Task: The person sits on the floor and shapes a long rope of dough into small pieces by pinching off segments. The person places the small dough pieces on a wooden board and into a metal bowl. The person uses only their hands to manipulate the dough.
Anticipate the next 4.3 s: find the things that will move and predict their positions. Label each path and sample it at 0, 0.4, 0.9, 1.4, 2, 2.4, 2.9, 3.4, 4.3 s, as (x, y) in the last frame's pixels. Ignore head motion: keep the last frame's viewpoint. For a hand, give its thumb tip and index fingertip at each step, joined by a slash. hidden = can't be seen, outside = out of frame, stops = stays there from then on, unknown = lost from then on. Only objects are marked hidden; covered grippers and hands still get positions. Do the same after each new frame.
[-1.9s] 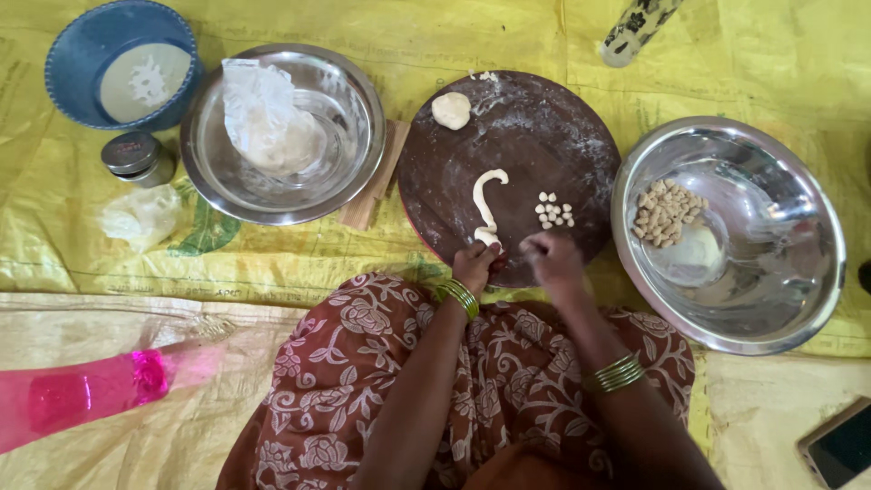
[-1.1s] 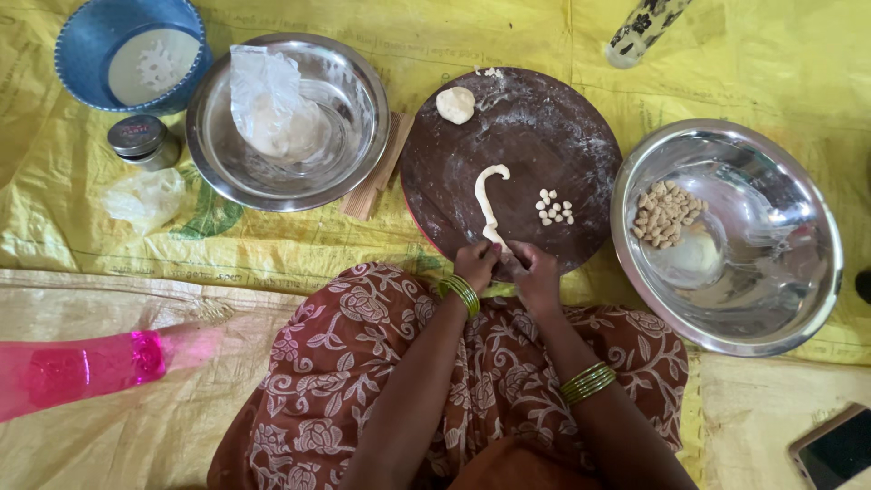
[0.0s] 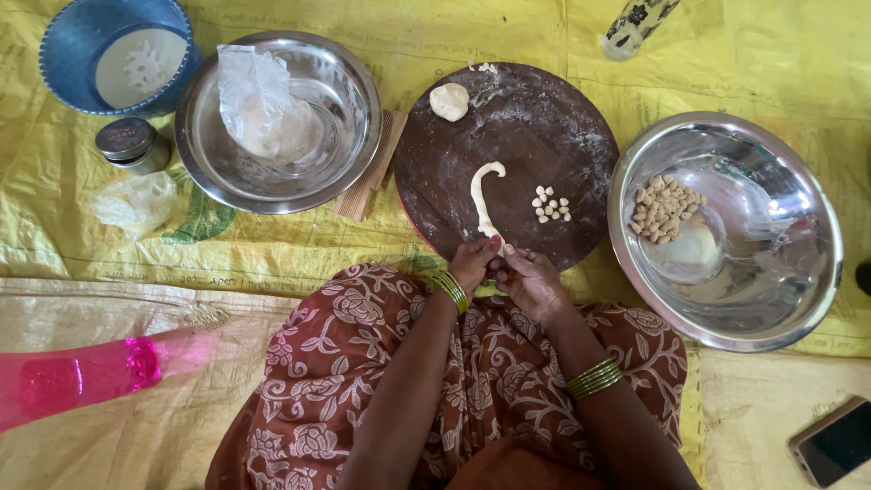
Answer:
left hand: (500, 240)/(505, 252) (504, 244)/(507, 252) (486, 229)/(493, 247) (483, 227)/(495, 237) (483, 229)/(494, 241) (479, 228)/(494, 238) (492, 231)/(498, 238) (498, 238)/(503, 243) (477, 228)/(489, 240)
right hand: (508, 247)/(501, 252) (508, 248)/(503, 252) (501, 255)/(502, 262) (521, 244)/(518, 238) (535, 239)/(525, 245) (520, 247)/(512, 240) (513, 246)/(508, 241) (502, 254)/(504, 245) (520, 243)/(514, 244)

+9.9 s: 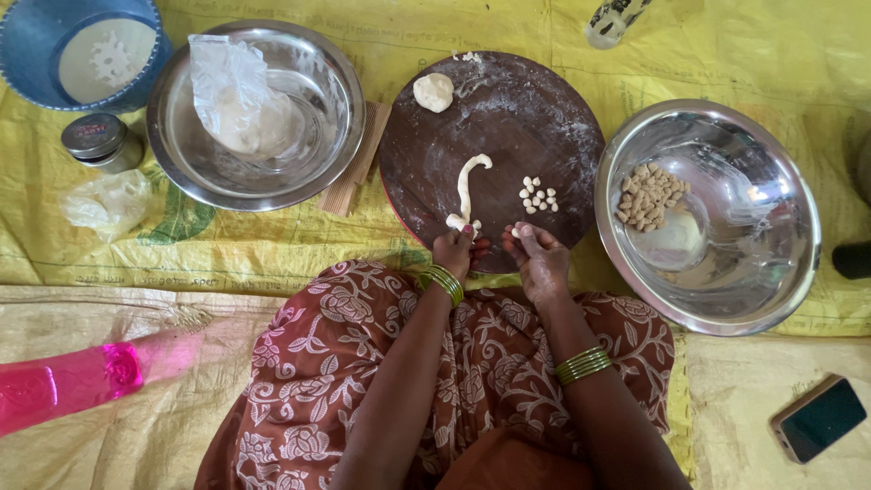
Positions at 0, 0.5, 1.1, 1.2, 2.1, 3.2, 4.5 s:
small dough piece: (517, 231) (516, 233) (524, 232) (520, 219) (494, 165) stops
left hand: (468, 224)/(479, 235) (468, 225)/(478, 237) (470, 224)/(480, 236) (463, 222)/(474, 232) (473, 231)/(477, 239) (488, 236)/(493, 244) (476, 227)/(488, 235)
right hand: (524, 227)/(519, 226) (517, 236)/(516, 222) (517, 241)/(521, 219) (526, 237)/(526, 205) (477, 247)/(486, 226) (491, 243)/(480, 250) (494, 242)/(490, 240)

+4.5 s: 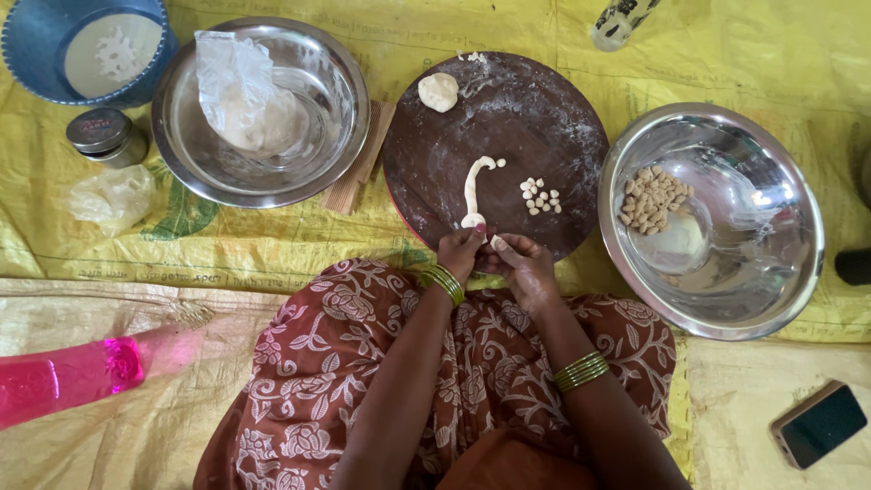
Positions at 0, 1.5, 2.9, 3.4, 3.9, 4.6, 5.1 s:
small dough piece: (495, 242) (499, 239) (515, 233) (525, 231) (505, 209) (478, 177) (478, 177)
left hand: (480, 226)/(492, 234) (491, 236)/(487, 248) (459, 218)/(473, 227) (470, 227)/(476, 235) (489, 240)/(487, 250) (479, 240)/(483, 251) (488, 243)/(488, 246)
right hand: (498, 241)/(494, 240) (500, 238)/(486, 250) (518, 236)/(521, 226) (525, 224)/(512, 226) (512, 199)/(532, 196) (503, 257)/(493, 248) (503, 246)/(502, 242)

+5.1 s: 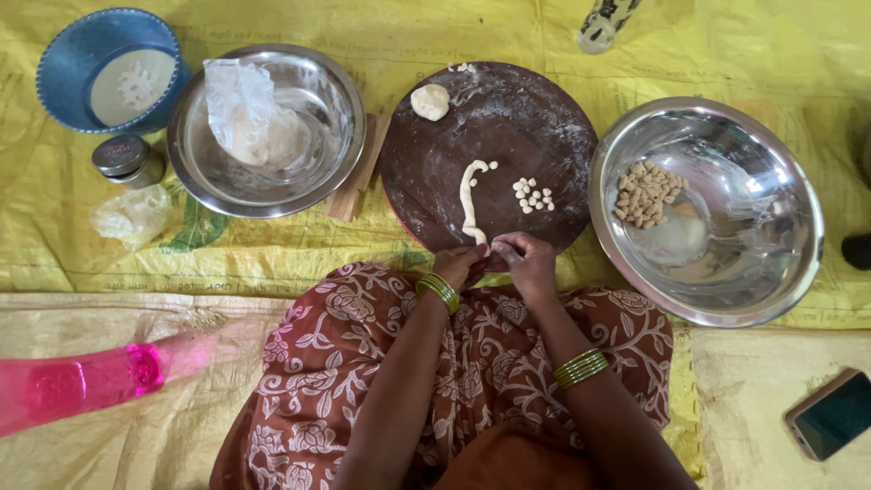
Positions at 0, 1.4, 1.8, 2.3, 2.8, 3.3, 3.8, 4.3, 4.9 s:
small dough piece: (490, 246) (492, 247) (495, 251) (493, 252) (493, 250) (493, 248) (493, 246) (490, 248) (524, 234)
left hand: (484, 246)/(485, 250) (456, 228)/(464, 236) (473, 239)/(478, 240) (486, 249)/(484, 254) (487, 248)/(487, 242) (488, 241)/(478, 246) (453, 231)/(447, 240) (467, 237)/(466, 234) (468, 237)/(467, 233)
right hand: (498, 248)/(497, 244) (491, 250)/(487, 243) (495, 252)/(501, 243) (495, 245)/(493, 246) (495, 251)/(489, 253) (489, 252)/(482, 263) (495, 246)/(486, 250) (494, 248)/(487, 238) (524, 228)/(510, 244)

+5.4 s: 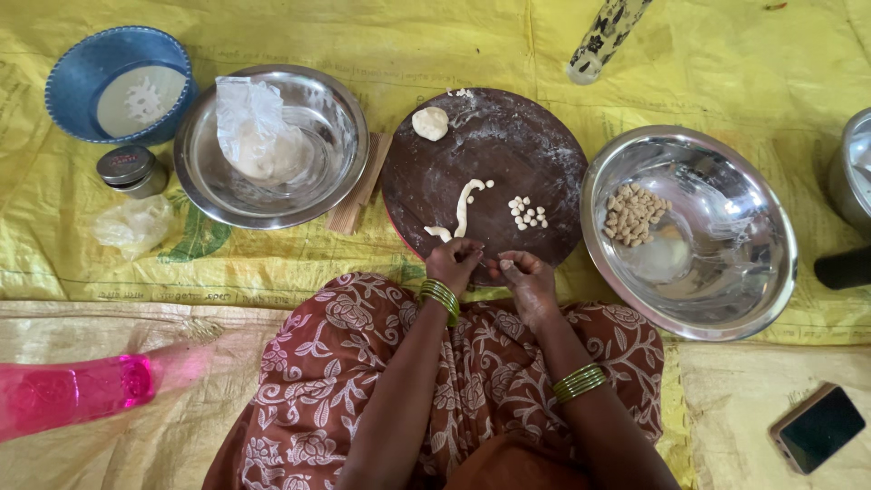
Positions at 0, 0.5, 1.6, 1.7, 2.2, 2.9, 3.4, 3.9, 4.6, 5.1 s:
small dough piece: (490, 184) (490, 184) (490, 184) (490, 184) (490, 184) (490, 184) (490, 184) (496, 185) (525, 191) (521, 181)
small dough piece: (470, 200) (470, 200) (470, 200) (470, 200) (470, 200) (470, 200) (470, 200) (470, 200) (517, 187) (509, 186)
small dough piece: (505, 264) (506, 259) (501, 265) (502, 265) (522, 259) (534, 252) (540, 200) hidden hidden hidden
left hand: (481, 254)/(478, 246) (493, 261)/(494, 250) (445, 238)/(444, 236) (448, 237)/(446, 234) (448, 240)/(445, 237) (451, 242)/(448, 241) (467, 240)/(462, 239) (465, 235)/(462, 233) (462, 231)/(461, 228) (478, 264)/(468, 247)
right hand: (503, 261)/(501, 255) (503, 258)/(503, 260) (496, 264)/(498, 256) (501, 262)/(494, 254) (521, 255)/(508, 258) (535, 244)/(524, 252) (533, 194)/(529, 188) (500, 190)/(496, 181) (536, 198)/(525, 185) (486, 274)/(483, 257)

